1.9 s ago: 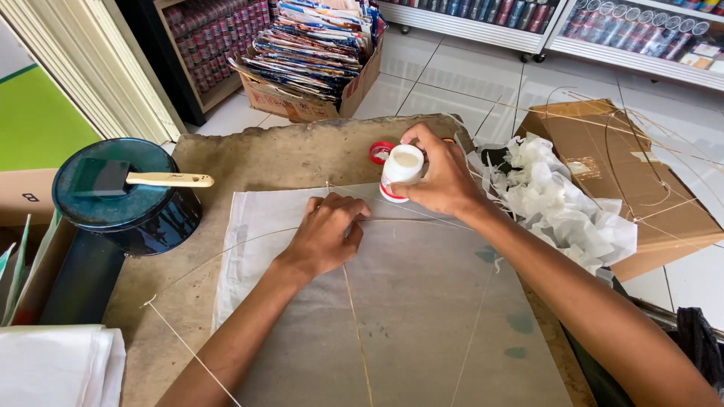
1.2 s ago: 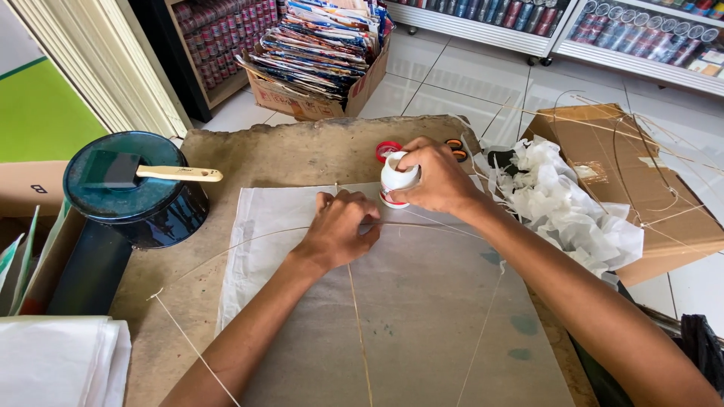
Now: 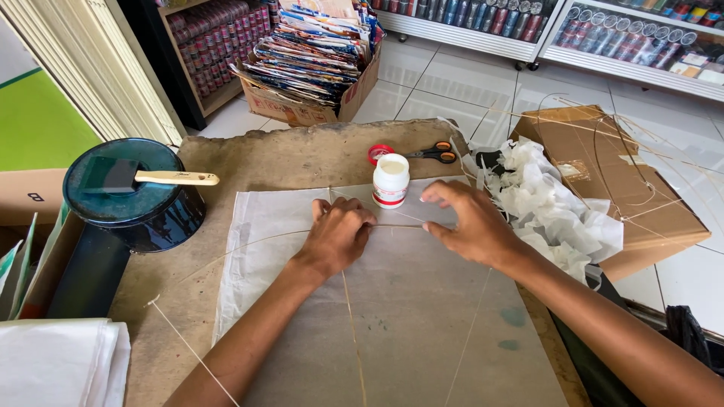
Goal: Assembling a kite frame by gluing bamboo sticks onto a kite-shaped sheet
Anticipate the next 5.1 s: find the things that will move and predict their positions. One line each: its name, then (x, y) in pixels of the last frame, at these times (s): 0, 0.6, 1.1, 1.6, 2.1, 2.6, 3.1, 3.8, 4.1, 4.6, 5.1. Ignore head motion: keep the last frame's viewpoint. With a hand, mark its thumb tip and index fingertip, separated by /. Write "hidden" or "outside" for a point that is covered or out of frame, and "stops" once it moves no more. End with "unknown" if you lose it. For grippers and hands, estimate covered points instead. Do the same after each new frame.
bamboo and string kite frame: (347, 292) (323, 293) (321, 286) (299, 281) (271, 293) (256, 290) (252, 290) (249, 296) (247, 295) stops
left hand: (365, 230)/(372, 229) (340, 225)/(350, 220) (292, 250)/(299, 252) (349, 234)/(356, 206) (361, 204)/(368, 197) (378, 213)/(383, 207) (367, 212)/(372, 204) (369, 212)/(374, 205) (367, 211)/(372, 205) (364, 209)/(369, 205) (361, 208)/(366, 204)
right hand: (431, 227)/(423, 201) (429, 235)/(421, 211) (428, 227)/(428, 200) (412, 222)/(416, 195) (400, 232)/(403, 206) (412, 237)/(417, 214) (428, 246)/(420, 230) (427, 249)/(413, 229) (429, 246)/(414, 231) (437, 245)/(416, 236) (440, 247)/(420, 239)

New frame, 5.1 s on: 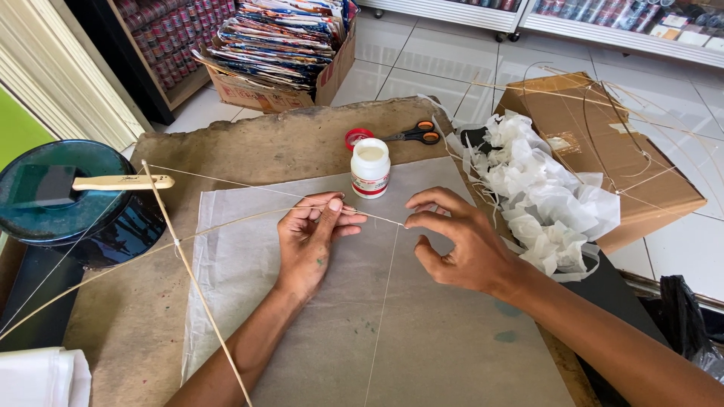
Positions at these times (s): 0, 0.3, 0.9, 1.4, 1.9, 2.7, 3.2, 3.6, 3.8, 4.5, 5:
bamboo and string kite frame: (207, 311) (207, 312) (206, 309) (205, 309) (209, 311) (262, 305) (288, 287) (338, 275) (365, 271) (415, 293) (408, 293)
left hand: (337, 201)/(343, 196) (339, 202)/(345, 196) (336, 201)/(344, 195) (334, 201)/(341, 195) (340, 203)/(347, 195) (347, 208)/(354, 194) (367, 207)/(375, 191) (386, 229)/(384, 196) (301, 216)/(298, 182) (319, 185)/(335, 175) (289, 198)/(291, 188)
right hand: (426, 238)/(403, 231) (418, 244)/(392, 227) (424, 239)/(395, 225) (430, 235)/(402, 226) (417, 238)/(391, 212) (412, 224)/(410, 190) (396, 221)/(375, 168) (452, 224)/(436, 172) (476, 224)/(471, 172) (379, 206)/(356, 167) (338, 190)/(307, 174)

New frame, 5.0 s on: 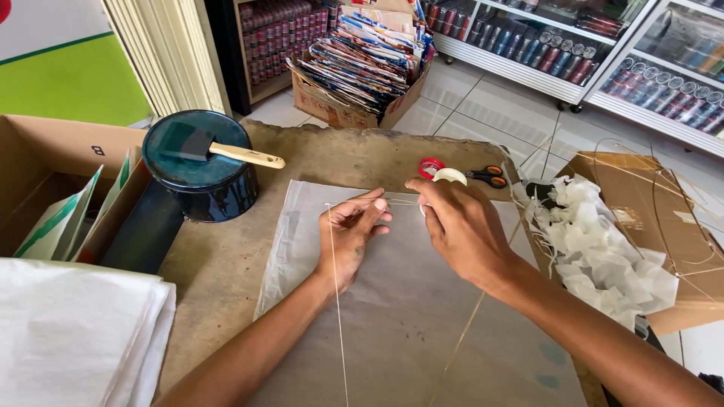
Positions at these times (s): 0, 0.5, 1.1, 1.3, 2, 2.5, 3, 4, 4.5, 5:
bamboo and string kite frame: (473, 311) (483, 315) (497, 313) (497, 315) (499, 315) (495, 314) (496, 315) (500, 315) stops
left hand: (384, 202)/(384, 194) (375, 207)/(371, 192) (349, 192)/(366, 193) (351, 193)/(366, 193) (363, 215)/(364, 194) (362, 213)/(354, 194) stops
right hand: (427, 205)/(410, 186) (402, 204)/(385, 188) (410, 204)/(391, 191) (393, 208)/(364, 194) (399, 209)/(363, 196) (399, 206)/(367, 197) (396, 199)/(367, 193) (406, 220)/(375, 201) (396, 225)/(361, 201) (414, 219)/(386, 197)

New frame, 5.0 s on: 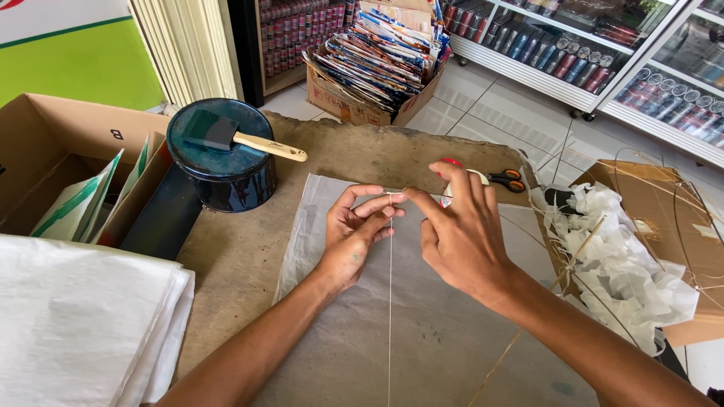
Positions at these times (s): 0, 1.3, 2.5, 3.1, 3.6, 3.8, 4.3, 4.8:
right hand: (439, 220)/(412, 195) (467, 177)/(466, 190) (440, 219)/(399, 200) (444, 222)/(403, 200) (440, 225)/(399, 203) (454, 218)/(417, 195) (508, 204)/(481, 188) (502, 204)/(483, 194)

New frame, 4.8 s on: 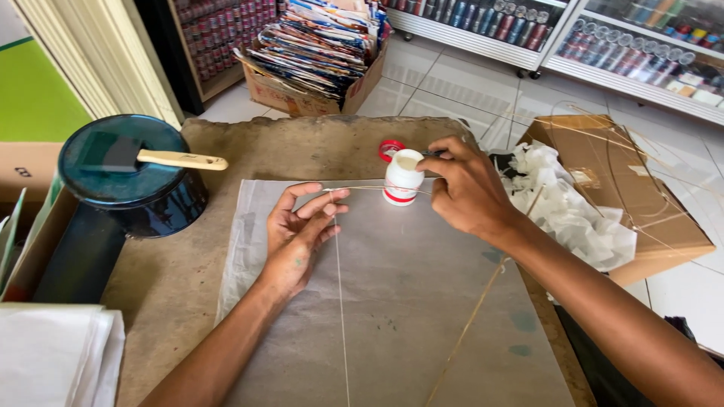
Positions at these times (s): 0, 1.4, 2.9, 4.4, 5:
white glue jar with red label: (403, 177) (341, 136) (333, 143) stops
bamboo and string kite frame: (475, 311) (459, 283) (429, 274) (354, 307) (377, 264)
left hand: (333, 209)/(319, 187) (304, 207)/(297, 184) (358, 213)/(366, 189) (440, 132)/(428, 140) (372, 130)/(366, 130)
right hand: (439, 179)/(419, 172) (331, 153)/(345, 90) (392, 180)/(374, 135) unknown

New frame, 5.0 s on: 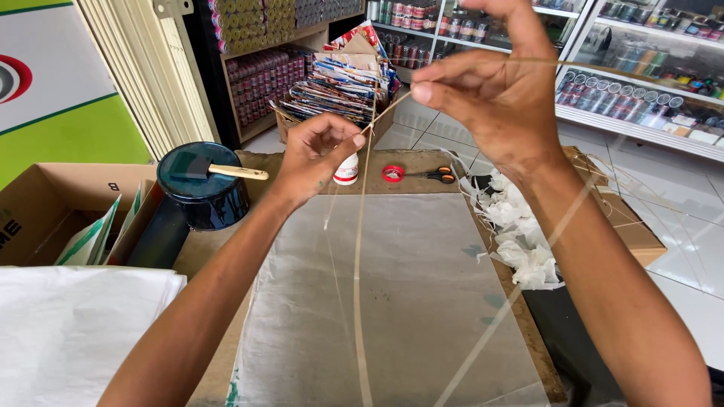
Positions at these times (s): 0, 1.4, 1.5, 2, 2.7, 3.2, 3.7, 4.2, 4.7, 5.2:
bamboo and string kite frame: (362, 209) (386, 197) (383, 200) (379, 207) (376, 224) (375, 247) (392, 263) (393, 266) stops
left hand: (362, 138)/(359, 139) (333, 168)/(342, 165) (331, 174)/(338, 170) (326, 182)/(347, 176) (335, 203)/(353, 204) (335, 221)/(349, 219) (335, 226)/(346, 227) (336, 231)/(351, 233) (331, 235)/(347, 239) (334, 241)/(351, 241)
right hand: (409, 91)/(459, 10) (391, 208)/(383, 195) (387, 207)/(377, 195) (386, 212)/(377, 206) (384, 228)/(373, 213) (379, 252)/(371, 230) (398, 268)/(390, 244) (395, 268)/(395, 249) stops

